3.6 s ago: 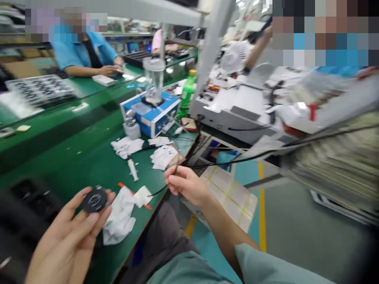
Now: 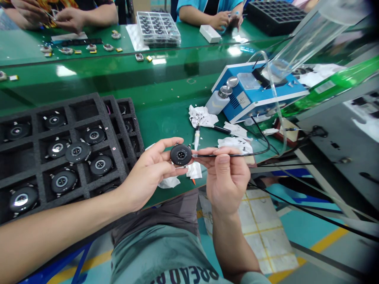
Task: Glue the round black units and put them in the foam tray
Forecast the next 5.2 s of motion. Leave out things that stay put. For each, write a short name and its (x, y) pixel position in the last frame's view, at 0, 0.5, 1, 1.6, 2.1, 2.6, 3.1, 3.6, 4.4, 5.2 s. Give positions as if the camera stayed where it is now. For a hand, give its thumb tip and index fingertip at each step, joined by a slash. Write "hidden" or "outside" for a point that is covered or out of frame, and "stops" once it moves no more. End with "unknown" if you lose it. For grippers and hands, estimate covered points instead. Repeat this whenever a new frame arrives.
left hand: (183, 169)/(184, 142) (182, 169)/(184, 143) (181, 169)/(184, 144) (185, 161)/(182, 140) (185, 162)/(183, 142) (185, 163)/(183, 142) (184, 163)/(184, 142) (184, 163)/(184, 142) (184, 164)/(183, 144) (184, 167)/(183, 144)

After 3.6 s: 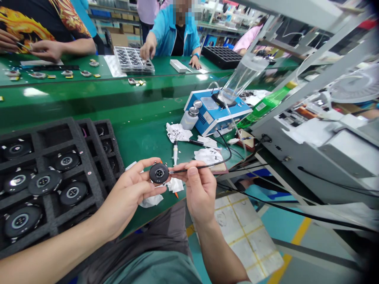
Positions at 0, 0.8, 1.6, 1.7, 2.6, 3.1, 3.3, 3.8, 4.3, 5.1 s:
round black watch unit: (159, 174) (159, 174) (159, 174) (160, 174) (159, 175) (159, 176) (159, 175) (160, 174) (159, 174) (153, 168)
thin black tube with metal tip: (205, 166) (204, 167) (198, 171) (198, 172) (197, 171) (197, 172) (197, 172) (203, 170) (195, 173) (198, 172)
left hand: (162, 181)/(162, 161) (161, 182)/(161, 162) (162, 184)/(161, 162) (162, 184)/(161, 162) (162, 185)/(162, 163) (163, 185)/(162, 163) (163, 185)/(162, 163) (163, 185)/(163, 163) (167, 187)/(162, 162) (165, 177)/(153, 157)

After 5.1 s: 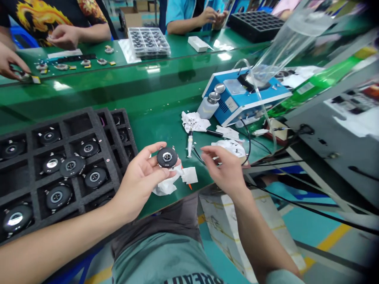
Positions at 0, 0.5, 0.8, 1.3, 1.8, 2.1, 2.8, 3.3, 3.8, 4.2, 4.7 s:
round black watch unit: (167, 158) (168, 160) (168, 160) (170, 161) (171, 164) (171, 165) (172, 165) (171, 164) (171, 164) (173, 170) (62, 173)
thin black tube with metal tip: (217, 165) (217, 174) stops
glue syringe: (190, 144) (190, 144) (185, 142) (213, 106) (240, 134) (229, 141) (232, 141) (234, 144) (255, 132) (194, 136) (190, 141)
left hand: (179, 168)/(167, 147) (178, 171)/(169, 148) (178, 172)/(169, 148) (182, 175)/(171, 151) (182, 176)/(174, 152) (182, 175)/(175, 152) (182, 176)/(175, 152) (182, 176)/(175, 153) (180, 177)/(173, 152) (188, 196)/(174, 159) (74, 217)/(78, 153)
right hand: (204, 157)/(199, 153) (195, 154)/(184, 155) (187, 151)/(182, 154) (225, 101)/(223, 99) (307, 90)/(272, 147) (281, 99)/(257, 155) (273, 106)/(256, 159) (277, 107)/(256, 156) (339, 91)/(275, 142) (186, 116)/(182, 129) (170, 167)/(171, 167)

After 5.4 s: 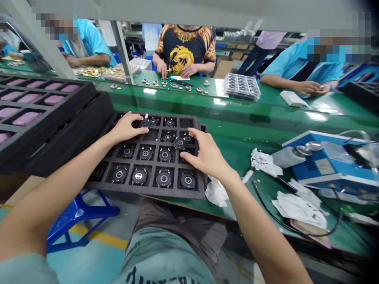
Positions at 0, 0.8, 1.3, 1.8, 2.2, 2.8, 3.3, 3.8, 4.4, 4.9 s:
round black watch unit: (181, 144) (196, 143) (241, 141) (237, 140) (239, 140) (236, 142) (238, 150) (235, 156) (229, 154) (233, 152)
white tissue with black smears: (299, 210) (299, 210) (299, 210) (302, 200) (296, 179) (239, 155) (275, 157) (249, 142) (242, 147) (240, 140)
left hand: (149, 131)/(146, 121) (194, 156)/(196, 134) (247, 154)/(244, 136) (244, 150)/(241, 134) (244, 151)/(241, 135) (241, 151)/(239, 137) (239, 162)/(239, 143) (236, 167)/(236, 152) (233, 163)/(232, 148) (232, 166)/(229, 149)
right hand: (184, 154)/(187, 131) (196, 153)/(207, 119) (313, 186)/(317, 176) (331, 209)/(327, 211) (315, 181)/(317, 188) (271, 148)/(253, 150) (283, 160)/(280, 163) (251, 156)/(248, 154) (246, 163)/(240, 159) (244, 151)/(240, 151)

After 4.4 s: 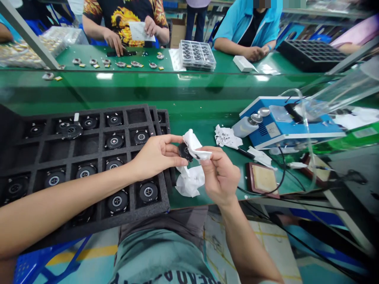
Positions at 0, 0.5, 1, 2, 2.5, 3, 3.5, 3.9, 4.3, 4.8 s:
round black watch unit: (186, 152) (188, 151) (191, 149) (189, 152) (186, 159) (187, 164) (188, 151) (190, 139) (202, 152) (202, 137)
white tissue with black smears: (195, 146) (191, 140) (230, 138) (214, 145) (197, 145) (189, 146) (232, 156) (224, 131) (200, 141) (200, 141)
left hand: (190, 165)/(188, 144) (190, 169)/(185, 148) (193, 169)/(189, 141) (192, 172)/(189, 144) (191, 175)/(187, 155) (191, 175)/(189, 156) (189, 168)/(187, 144) (191, 161)/(188, 130) (164, 178)/(197, 139) (185, 153)/(193, 126)
right hand: (203, 160)/(197, 158) (198, 149)/(195, 148) (244, 147)/(241, 149) (215, 154)/(215, 156) (200, 154)/(196, 154) (199, 151)/(195, 150) (245, 151)/(240, 150) (231, 124)/(227, 131) (222, 149)/(222, 145) (239, 168)/(236, 166)

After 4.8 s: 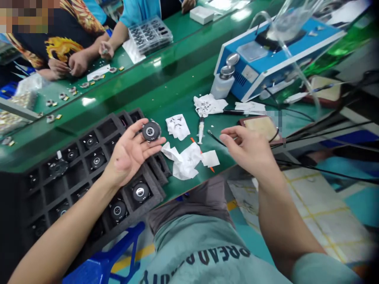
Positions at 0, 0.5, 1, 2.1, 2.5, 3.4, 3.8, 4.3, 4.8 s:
round black watch unit: (151, 131) (137, 127) (131, 130) (132, 132) (135, 131) (146, 135) stops
white tissue with black smears: (178, 126) (176, 127) (171, 121) (145, 137) (151, 138) (175, 125) stops
small square white wipe: (210, 159) (210, 159) (210, 159) (210, 159) (210, 159) (210, 159) (208, 158) (240, 164) (206, 152)
left hand: (121, 160)/(148, 122) (129, 143)/(134, 118) (139, 143)/(131, 122) (150, 155)/(143, 131) (149, 155)/(141, 127) (118, 126)/(150, 126) (128, 127)/(151, 126) (132, 129)/(149, 126) (158, 155)/(149, 128)
right hand: (221, 137)/(219, 136) (184, 125)/(185, 126) (176, 113)/(179, 119) (152, 140)/(156, 144) (162, 133)/(167, 137) (208, 129)/(208, 128) (210, 156)/(214, 157) (229, 152)/(233, 154) (194, 146)/(198, 145)

